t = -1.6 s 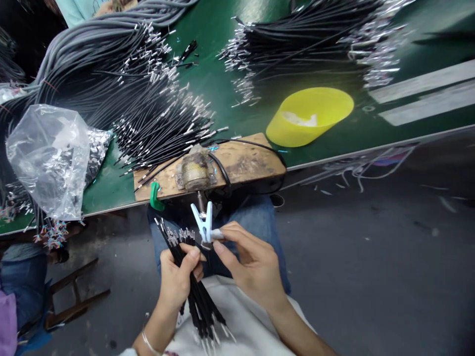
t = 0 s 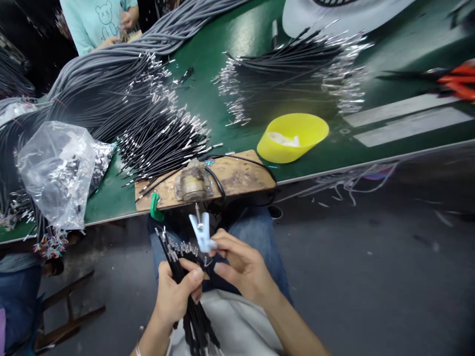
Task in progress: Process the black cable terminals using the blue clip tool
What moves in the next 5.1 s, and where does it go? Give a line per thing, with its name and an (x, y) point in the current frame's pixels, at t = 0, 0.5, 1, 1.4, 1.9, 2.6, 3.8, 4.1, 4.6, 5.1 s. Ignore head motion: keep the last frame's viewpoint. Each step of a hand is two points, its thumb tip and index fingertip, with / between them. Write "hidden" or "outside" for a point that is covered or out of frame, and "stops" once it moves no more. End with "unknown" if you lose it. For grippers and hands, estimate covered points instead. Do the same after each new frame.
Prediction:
bundle of black cables: (186, 288) (180, 279) (183, 273) (180, 277) (187, 286) (189, 288) (180, 281) (183, 283) stops
left hand: (200, 268)/(202, 282) (205, 271)/(205, 273) (200, 255)/(202, 259) (199, 264)/(202, 266) (208, 275)/(213, 285) (202, 267)/(205, 275) (200, 263)/(201, 272) (201, 265)/(204, 272) (199, 266)/(201, 268) (201, 265)/(202, 272)
right hand: (216, 266)/(205, 256) (204, 247)/(203, 254) (201, 216)/(190, 226) (222, 233)/(216, 236) (202, 262)/(206, 279) (207, 259)/(196, 268) (212, 252)/(214, 258) (207, 249)/(210, 268) (205, 249)/(204, 253) (201, 256)/(205, 269)

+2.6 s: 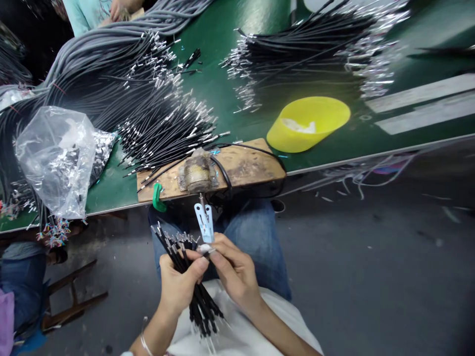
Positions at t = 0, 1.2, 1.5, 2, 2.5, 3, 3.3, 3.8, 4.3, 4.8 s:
bundle of black cables: (191, 277) (181, 270) (184, 272) (183, 272) (185, 274) (174, 266) (178, 256) (182, 265) (189, 273) (189, 273)
left hand: (204, 257)/(207, 265) (202, 253)/(202, 262) (203, 255)/(206, 261) (201, 256)/(203, 258) (203, 255)/(204, 262) (198, 259)/(195, 262) (200, 247)/(200, 250) (198, 251)/(207, 249) (201, 251)/(203, 260) (201, 251)/(205, 260)
right hand: (210, 249)/(198, 258) (215, 242)/(217, 248) (210, 239)/(213, 258) (208, 240)/(206, 243) (204, 246)/(207, 258) (206, 204)/(207, 224) (206, 203)/(191, 220) (221, 229)/(223, 239) (209, 236)/(210, 253) (206, 237)/(207, 251)

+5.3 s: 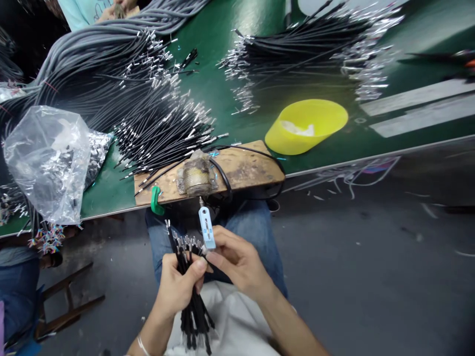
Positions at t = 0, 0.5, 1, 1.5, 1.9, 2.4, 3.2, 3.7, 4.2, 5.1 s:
bundle of black cables: (189, 283) (190, 284) (181, 277) (181, 279) (186, 283) (188, 289) (182, 276) (183, 266) (183, 274) (190, 282)
left hand: (203, 257)/(211, 275) (204, 257)/(209, 274) (206, 267)/(202, 266) (196, 256)/(196, 269) (195, 255)/(197, 267) (194, 256)/(198, 272) (204, 267)/(200, 268) (205, 250)/(206, 255) (201, 259)/(208, 254) (203, 258)/(206, 269)
right hand: (207, 252)/(202, 254) (210, 250)/(209, 259) (211, 213)/(201, 223) (210, 255)/(204, 238) (203, 250)/(205, 240) (204, 248)/(203, 260) (211, 233)/(203, 238) (207, 205)/(191, 220) (221, 240)/(226, 250) (207, 245)/(205, 260)

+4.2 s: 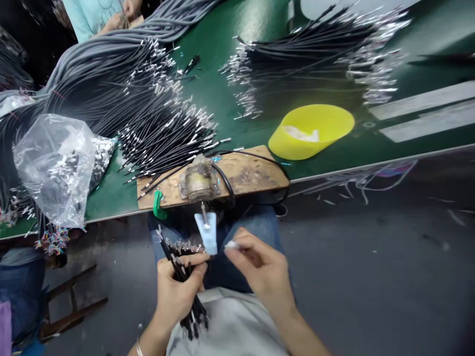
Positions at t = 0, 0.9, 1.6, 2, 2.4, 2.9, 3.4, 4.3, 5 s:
bundle of black cables: (185, 280) (191, 287) (192, 288) (185, 284) (183, 277) (183, 286) (202, 302) (192, 289) (190, 287)
left hand: (202, 264)/(210, 259) (204, 263)/(208, 275) (211, 269)/(210, 277) (214, 272)/(214, 275) (209, 261)/(207, 262) (209, 272)/(208, 273) (215, 292)/(214, 296) (204, 266)/(209, 280) (207, 266)/(206, 278)
right hand: (222, 246)/(228, 256) (208, 251)/(207, 266) (214, 257)/(216, 271) (210, 253)/(210, 258) (207, 213)/(190, 226) (222, 236)/(215, 243) (199, 278)/(201, 277) (210, 261)/(204, 274) (210, 258)/(209, 270)

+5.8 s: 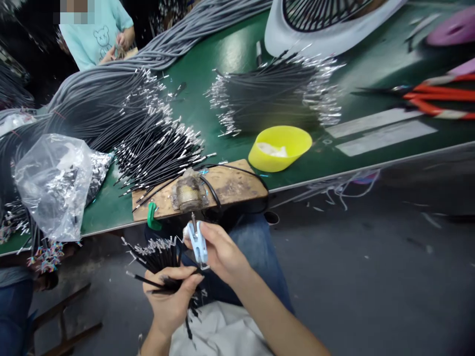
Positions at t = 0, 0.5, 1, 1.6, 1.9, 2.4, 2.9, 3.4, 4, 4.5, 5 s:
bundle of black cables: (170, 281) (174, 285) (184, 295) (183, 296) (185, 299) (185, 297) (171, 292) (175, 282) (178, 297) (182, 298) (167, 284)
left hand: (199, 272)/(196, 273) (199, 277)/(200, 276) (200, 280)/(201, 281) (195, 274)/(206, 296) (198, 277)/(209, 300) (197, 274)/(205, 288) (196, 282)/(194, 282) (201, 272)/(199, 272) (196, 277)/(199, 286) (194, 278)/(201, 297) (195, 277)/(192, 275)
right hand: (197, 225)/(187, 235) (219, 234)/(214, 242) (201, 261)/(201, 275) (201, 267)/(197, 265) (201, 268)/(199, 267) (207, 265)/(203, 276) (200, 231)/(197, 242) (196, 221)/(203, 240) (208, 275)/(201, 281) (202, 274)/(201, 279) (203, 226)/(183, 232)

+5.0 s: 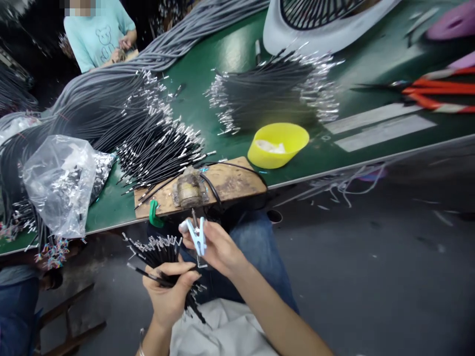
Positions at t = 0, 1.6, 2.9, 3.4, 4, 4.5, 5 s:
bundle of black cables: (169, 277) (179, 297) (171, 289) (179, 287) (187, 285) (180, 285) (174, 267)
left hand: (196, 270)/(193, 268) (189, 280)/(198, 292) (197, 275)/(195, 277) unknown
right hand: (203, 220)/(184, 227) (196, 275)/(193, 279) (198, 224)/(203, 240) (233, 262)/(224, 240) (203, 270)/(196, 268) (198, 258)/(197, 267) (202, 216)/(191, 232)

